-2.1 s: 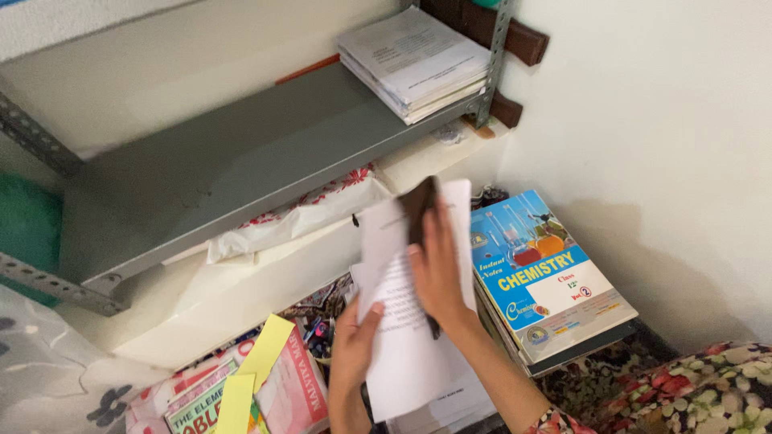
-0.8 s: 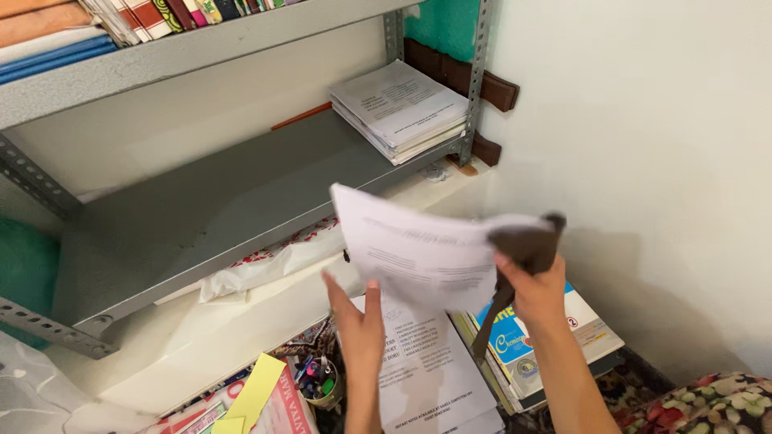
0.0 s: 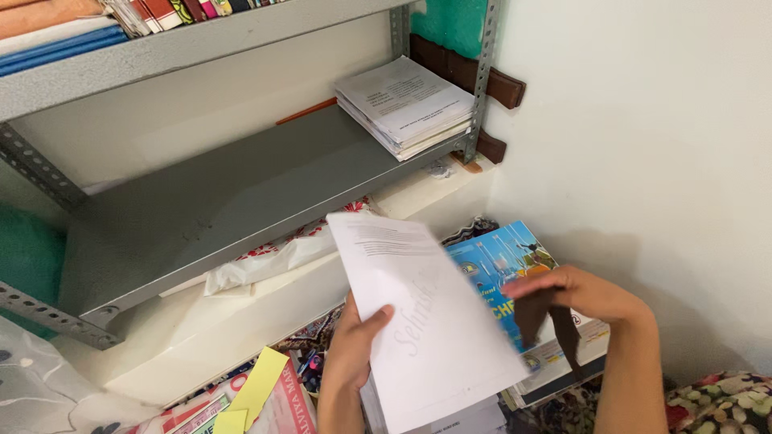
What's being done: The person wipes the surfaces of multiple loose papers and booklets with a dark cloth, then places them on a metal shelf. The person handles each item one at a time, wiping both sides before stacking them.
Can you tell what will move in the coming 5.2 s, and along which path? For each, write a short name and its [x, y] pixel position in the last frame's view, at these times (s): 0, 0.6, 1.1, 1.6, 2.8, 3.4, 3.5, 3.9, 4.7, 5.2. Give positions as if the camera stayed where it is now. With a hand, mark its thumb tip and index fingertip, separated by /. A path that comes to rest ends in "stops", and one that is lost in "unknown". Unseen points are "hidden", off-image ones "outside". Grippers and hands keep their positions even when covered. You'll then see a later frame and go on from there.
dark brown cloth: [539, 316] [534, 347] [516, 317] [534, 248] [361, 291] [475, 269] [492, 258] [532, 218] [502, 231] [454, 221]
white printed booklet with watermark: [422, 319] [459, 294] [427, 287] [422, 287] [363, 252] [408, 288] [437, 310] [439, 296] [434, 273] [450, 305]
left hand: [390, 309]/[381, 280] [397, 315]/[395, 283] [386, 304]/[382, 283] [384, 300]/[385, 289] [346, 300]/[334, 279] [365, 300]/[368, 285] [380, 311]/[387, 295] [393, 305]/[386, 285] [418, 305]/[415, 290] [414, 320]/[420, 306]
right hand: [549, 305]/[509, 294] [524, 257]/[502, 252] [483, 266]/[481, 242] [539, 230]/[539, 216] [392, 304]/[370, 274] [479, 233]/[480, 214] [498, 219]/[498, 205] [504, 222]/[498, 205] [484, 225]/[509, 191] [454, 244]/[464, 204]

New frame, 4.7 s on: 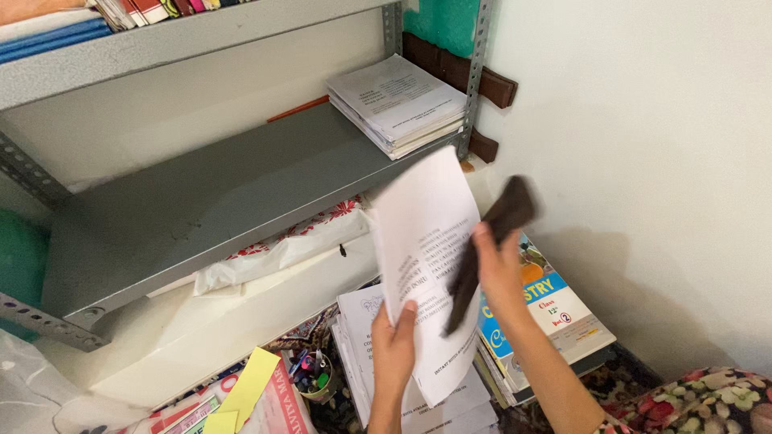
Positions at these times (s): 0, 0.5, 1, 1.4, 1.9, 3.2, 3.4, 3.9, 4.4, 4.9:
dark brown cloth: [497, 229] [449, 219] [487, 225] [357, 300] [467, 261] [507, 233] [481, 251] [388, 257] [495, 214] [487, 247]
white printed booklet with watermark: [428, 271] [444, 303] [450, 309] [356, 252] [383, 269] [416, 233] [415, 232] [367, 255] [445, 316] [410, 279]
left hand: [412, 304]/[409, 288] [409, 318]/[414, 304] [410, 321]/[415, 307] [353, 305]/[337, 283] [369, 302]/[366, 285] [421, 317]/[419, 268] [405, 322]/[403, 269] [387, 301]/[385, 286] [421, 334]/[424, 314] [370, 317]/[370, 298]
right hand: [479, 223]/[504, 190] [449, 242]/[459, 202] [491, 226]/[498, 193] [389, 317]/[372, 283] [471, 245]/[469, 230] [492, 237]/[504, 209] [468, 252]/[494, 209] [403, 293]/[411, 241] [497, 224]/[509, 189] [467, 262]/[466, 230]

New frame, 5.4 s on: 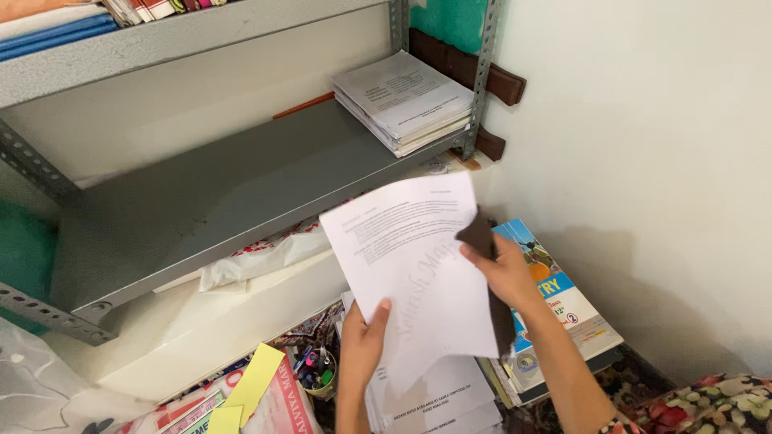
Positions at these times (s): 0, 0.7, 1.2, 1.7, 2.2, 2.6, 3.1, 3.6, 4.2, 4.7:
dark brown cloth: [485, 253] [447, 224] [404, 212] [351, 255] [354, 305] [399, 240] [520, 217] [525, 229] [508, 221] [393, 252]
white printed booklet with watermark: [413, 271] [411, 275] [441, 278] [402, 256] [327, 246] [350, 250] [448, 292] [425, 228] [439, 252] [450, 297]
left hand: [385, 303]/[385, 295] [380, 301]/[382, 289] [395, 296]/[402, 282] [366, 294]/[372, 287] [315, 297]/[308, 278] [338, 294]/[339, 277] [397, 314]/[404, 300] [478, 330]/[440, 275] [412, 307]/[406, 285] [424, 320]/[420, 290]
right hand: [464, 250]/[465, 242] [450, 212]/[462, 171] [398, 231]/[403, 187] [379, 287]/[367, 250] [395, 326]/[370, 296] [429, 269]/[414, 234] [507, 203]/[497, 195] [511, 233]/[519, 209] [505, 211]/[538, 168] [402, 290]/[394, 242]

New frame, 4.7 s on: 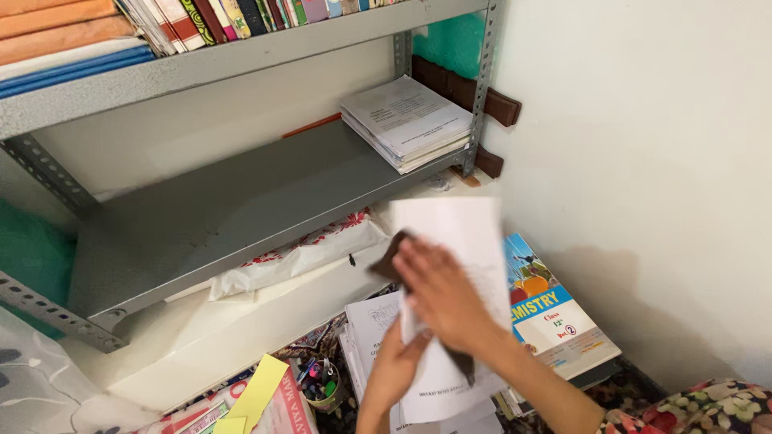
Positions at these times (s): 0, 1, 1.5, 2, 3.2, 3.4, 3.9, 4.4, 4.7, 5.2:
dark brown cloth: [398, 263] [479, 310] [524, 226] [396, 250] [387, 296] [448, 250] [426, 307] [433, 168] [414, 170] [426, 173]
white printed booklet with watermark: [452, 307] [406, 278] [421, 300] [447, 306] [333, 275] [345, 271] [338, 233] [389, 102] [399, 99] [401, 98]
left hand: [427, 330]/[423, 301] [383, 314]/[380, 297] [390, 315]/[391, 301] [410, 325]/[412, 308] [333, 313]/[326, 297] [339, 312]/[332, 295] [335, 275]/[323, 260] [374, 143]/[350, 128] [394, 147]/[362, 134] [401, 160]/[374, 146]
right hand: [406, 300]/[399, 254] [448, 269]/[454, 260] [538, 223]/[544, 206] [409, 293]/[407, 255] [419, 329]/[396, 317] [466, 269]/[451, 253] [414, 273]/[410, 263] [428, 139]/[427, 140] [419, 139]/[426, 159] [427, 143]/[434, 160]

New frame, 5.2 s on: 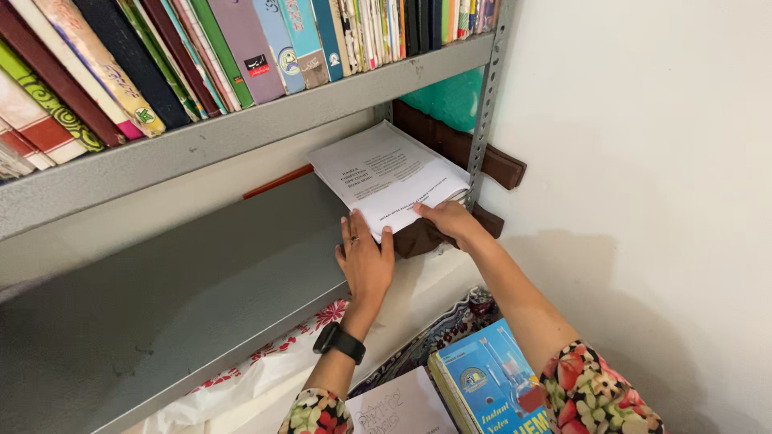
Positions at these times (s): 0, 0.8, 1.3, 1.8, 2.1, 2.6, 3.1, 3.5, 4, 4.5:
dark brown cloth: [417, 237] [417, 233] [417, 306] [420, 431] [418, 429] [415, 431] outside [395, 342] [404, 396] [501, 386]
white printed booklet with watermark: [388, 176] [387, 174] [396, 209] stops
white booklet with handwritten title: [399, 407] [399, 407] [399, 407] [399, 407] [399, 407] outside outside [435, 414] [363, 319] [409, 358]
left hand: [389, 231]/[355, 212] [390, 230]/[361, 208] [382, 320]/[360, 296] outside outside outside outside outside/[382, 423] [335, 423]/[321, 379] outside/[360, 400]
right hand: [417, 205]/[425, 221] [424, 200]/[424, 210] [429, 318]/[419, 287] outside/[424, 430] outside/[425, 433] outside outside [394, 391]/[394, 337] outside/[395, 402] [516, 355]/[505, 314]

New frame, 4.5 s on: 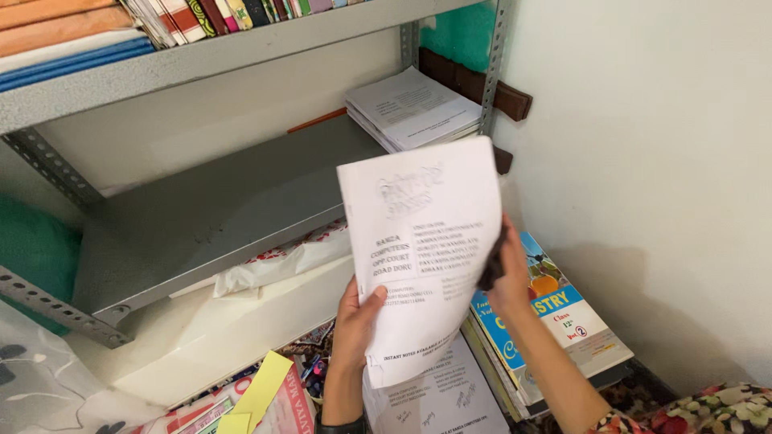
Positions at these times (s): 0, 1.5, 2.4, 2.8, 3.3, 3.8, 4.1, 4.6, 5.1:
dark brown cloth: [492, 263] [396, 262] [498, 259] [490, 263] [429, 290] [374, 232] [422, 283] [384, 314] [439, 287]
white booklet with handwritten title: [422, 253] [404, 255] [422, 268] [419, 272] [432, 274] [457, 288] [415, 266] [384, 252] [391, 260]
left hand: [383, 289]/[383, 266] [394, 292]/[389, 269] [401, 304]/[401, 285] [398, 298]/[401, 289] [391, 290]/[400, 284] [405, 303]/[412, 293] [373, 290]/[384, 286] [350, 286]/[351, 268] [366, 286]/[372, 272]
right hand: [504, 236]/[499, 211] [405, 304]/[396, 263] [482, 239]/[489, 202] [487, 237]/[492, 207] [419, 279]/[422, 233] [392, 259]/[378, 221] [416, 263]/[407, 224] [405, 338]/[387, 305] [419, 324]/[398, 295]

